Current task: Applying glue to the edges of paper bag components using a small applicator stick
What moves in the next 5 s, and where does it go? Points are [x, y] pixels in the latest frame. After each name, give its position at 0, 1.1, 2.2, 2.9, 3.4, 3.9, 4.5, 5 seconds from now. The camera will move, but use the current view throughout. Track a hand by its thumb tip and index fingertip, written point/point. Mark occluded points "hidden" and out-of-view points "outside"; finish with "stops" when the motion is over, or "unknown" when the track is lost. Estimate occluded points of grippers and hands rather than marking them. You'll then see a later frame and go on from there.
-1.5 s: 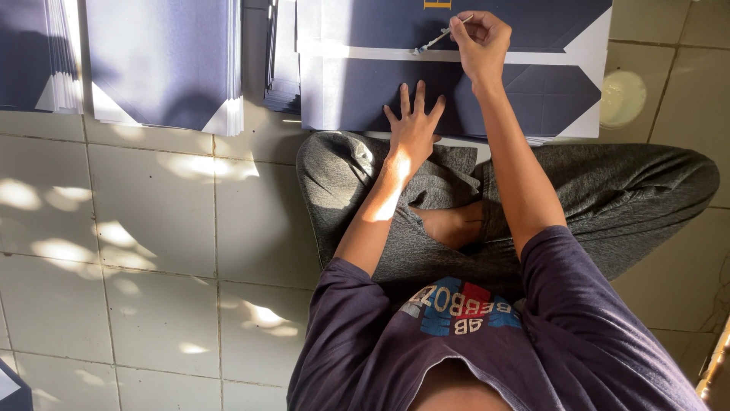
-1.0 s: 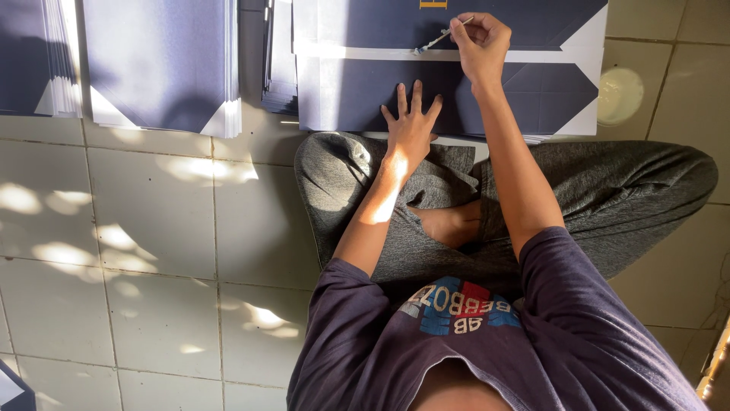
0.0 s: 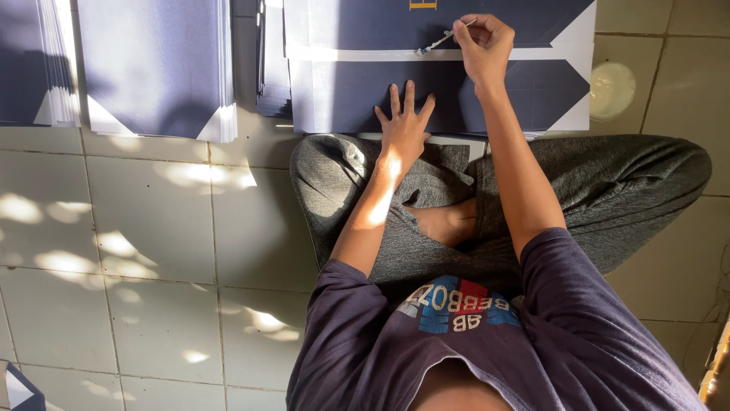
small glue applicator stick: [445, 38] [470, 41] [506, 45] [515, 51] [526, 51] [541, 52] [569, 53] [624, 32]
navy POLO paper bag sheet: [440, 41] [440, 39] [441, 36] [440, 35] [441, 36] [441, 35] [441, 36] [447, 27]
left hand: [424, 135]/[431, 97] [425, 134]/[431, 97] [426, 133]/[432, 97] [425, 133]/[431, 97] [425, 133]/[430, 97] [425, 134]/[430, 98] [425, 135]/[429, 97] [445, 119]/[435, 91]
right hand: [456, 20]/[458, 23] [482, 26]/[484, 26] [518, 31]/[521, 23] [533, 44]/[538, 38] [545, 46]/[549, 39] [563, 46]/[569, 40] [590, 49]/[599, 37] [645, 38]/[666, 23]

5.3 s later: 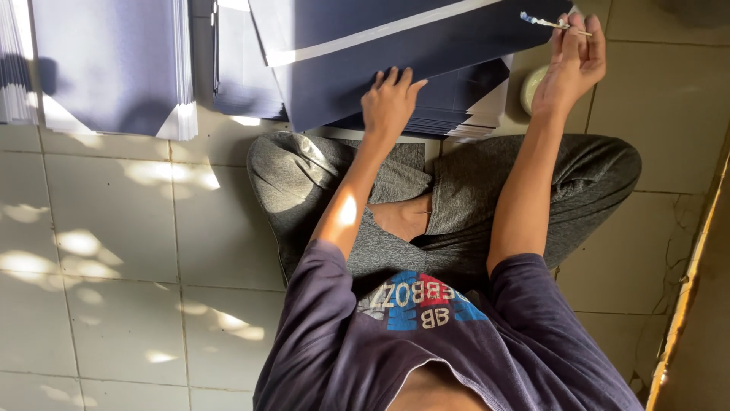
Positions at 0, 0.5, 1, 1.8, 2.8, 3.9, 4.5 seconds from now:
small glue applicator stick: [555, 25] [514, 17] [353, 45] [317, 66] [362, 30] [523, 7] [524, 2]
navy POLO paper bag sheet: [411, 16] [431, 5] [433, 1] [427, 0] [425, 2] [388, 8] [390, 9]
left hand: [425, 81]/[409, 71] [406, 107]/[395, 82] [375, 137]/[355, 109] [373, 140]/[349, 107] [390, 140]/[375, 95] [383, 106]/[378, 82] [384, 106]/[378, 84]
right hand: [575, 28]/[594, 16] [534, 15]/[546, 0] [363, 31]/[368, 20] [321, 62]/[323, 56] [372, 18]/[374, 13] outside outside

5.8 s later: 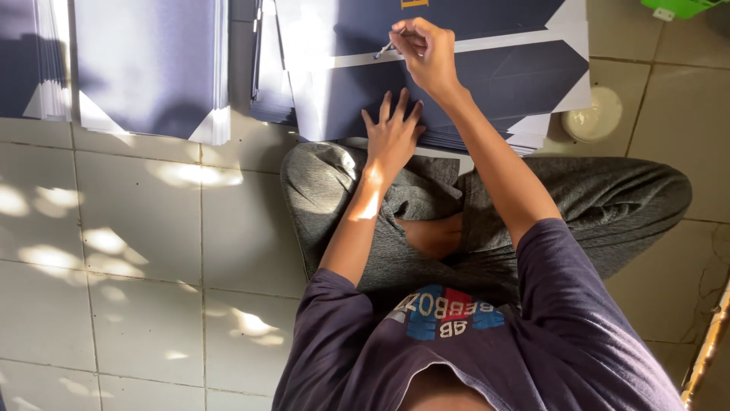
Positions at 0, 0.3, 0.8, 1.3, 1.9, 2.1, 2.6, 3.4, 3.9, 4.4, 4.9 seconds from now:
small glue applicator stick: [395, 42] [413, 42] [423, 39] [429, 35] [599, 29] [574, 39] [587, 33] [583, 26] [611, 29] [577, 35] [583, 37]
navy POLO paper bag sheet: [439, 31] [434, 32] [433, 32] [434, 31] [413, 27] [410, 28] [415, 28] stops
left hand: [423, 128]/[420, 102] [422, 130]/[420, 102] [414, 135]/[417, 104] [408, 133]/[416, 103] [367, 132]/[385, 104] [364, 136]/[384, 106] [367, 132]/[386, 106] stops
right hand: [393, 35]/[396, 34] [412, 32]/[413, 31] [426, 27]/[428, 23] [432, 24]/[433, 20] [619, 12]/[619, 9] [591, 22]/[598, 15] [598, 24]/[596, 22] [605, 15]/[604, 20] [613, 23]/[627, 39] [597, 32]/[586, 39] [601, 27]/[593, 30]

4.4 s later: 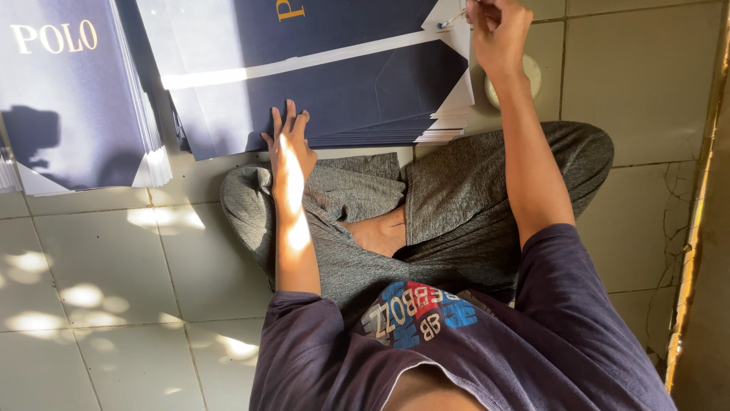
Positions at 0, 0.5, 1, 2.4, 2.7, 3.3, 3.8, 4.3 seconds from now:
small glue applicator stick: [461, 14] [469, 14] [470, 12] outside outside [380, 24] [265, 94] [263, 106]
navy POLO paper bag sheet: [314, 39] [315, 40] [314, 40] [323, 32] [351, 20] [355, 17] [362, 14] [365, 12]
left hand: [298, 145]/[307, 117] [298, 146]/[307, 117] [297, 145]/[307, 118] [312, 135]/[320, 99] [368, 120]/[370, 102] [321, 143]/[297, 124] [334, 151]/[313, 133] [338, 149]/[318, 132]
right hand: [479, 7]/[469, 16] [483, 1]/[476, 5] outside/[478, 3] outside outside [396, 2]/[404, 25] [271, 80]/[279, 81] [265, 93]/[272, 94]

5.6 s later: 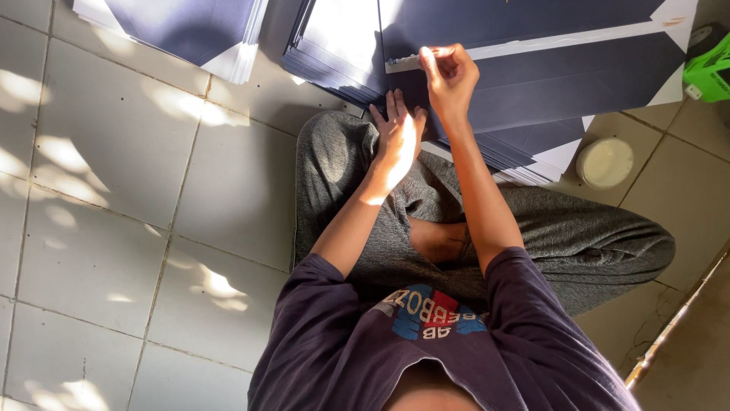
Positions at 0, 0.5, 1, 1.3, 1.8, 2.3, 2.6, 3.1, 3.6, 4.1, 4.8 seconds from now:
small glue applicator stick: [415, 57] [418, 59] [436, 53] [416, 60] [427, 61] [442, 57] [427, 62] [435, 60] [441, 56] [450, 57] [466, 52]
right hand: [426, 51]/[432, 59] [427, 50]/[436, 62] [442, 45]/[451, 60] [426, 51]/[436, 66] [435, 52]/[443, 67] [450, 48]/[456, 66] [437, 52]/[445, 67] [440, 52]/[448, 68] [449, 48]/[455, 64] [457, 48]/[463, 67] [477, 45]/[484, 62]

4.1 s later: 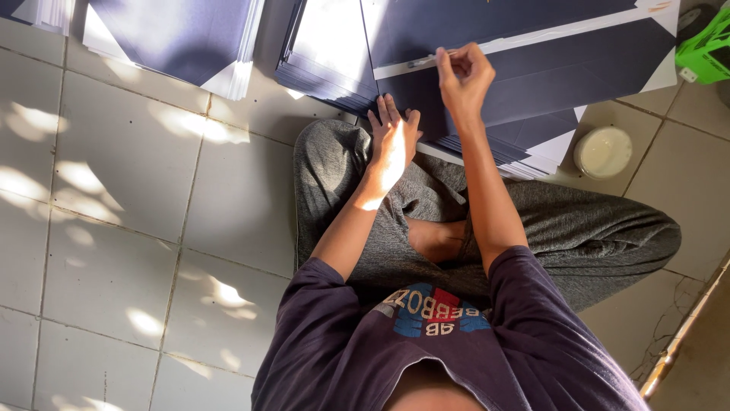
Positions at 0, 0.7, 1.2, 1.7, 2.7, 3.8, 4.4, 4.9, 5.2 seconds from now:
small glue applicator stick: [435, 58] [450, 52] [456, 49] [457, 47] [459, 46] [460, 40] [459, 44] [446, 47] [462, 48]
navy POLO paper bag sheet: [520, 23] [521, 22] [520, 21] [519, 19] [517, 19] [504, 29] stops
left hand: [420, 133]/[408, 114] [420, 132]/[407, 114] [426, 139]/[406, 113] [423, 144]/[405, 112] [422, 143]/[405, 113] [402, 129]/[425, 110] [406, 139]/[423, 115] stops
right hand: [440, 48]/[448, 67] [460, 44]/[468, 60] [467, 40]/[474, 56] [466, 38]/[473, 55] [470, 35]/[477, 51] [472, 32]/[478, 44] [468, 37]/[474, 53] [453, 41]/[461, 56] [469, 38]/[474, 52]

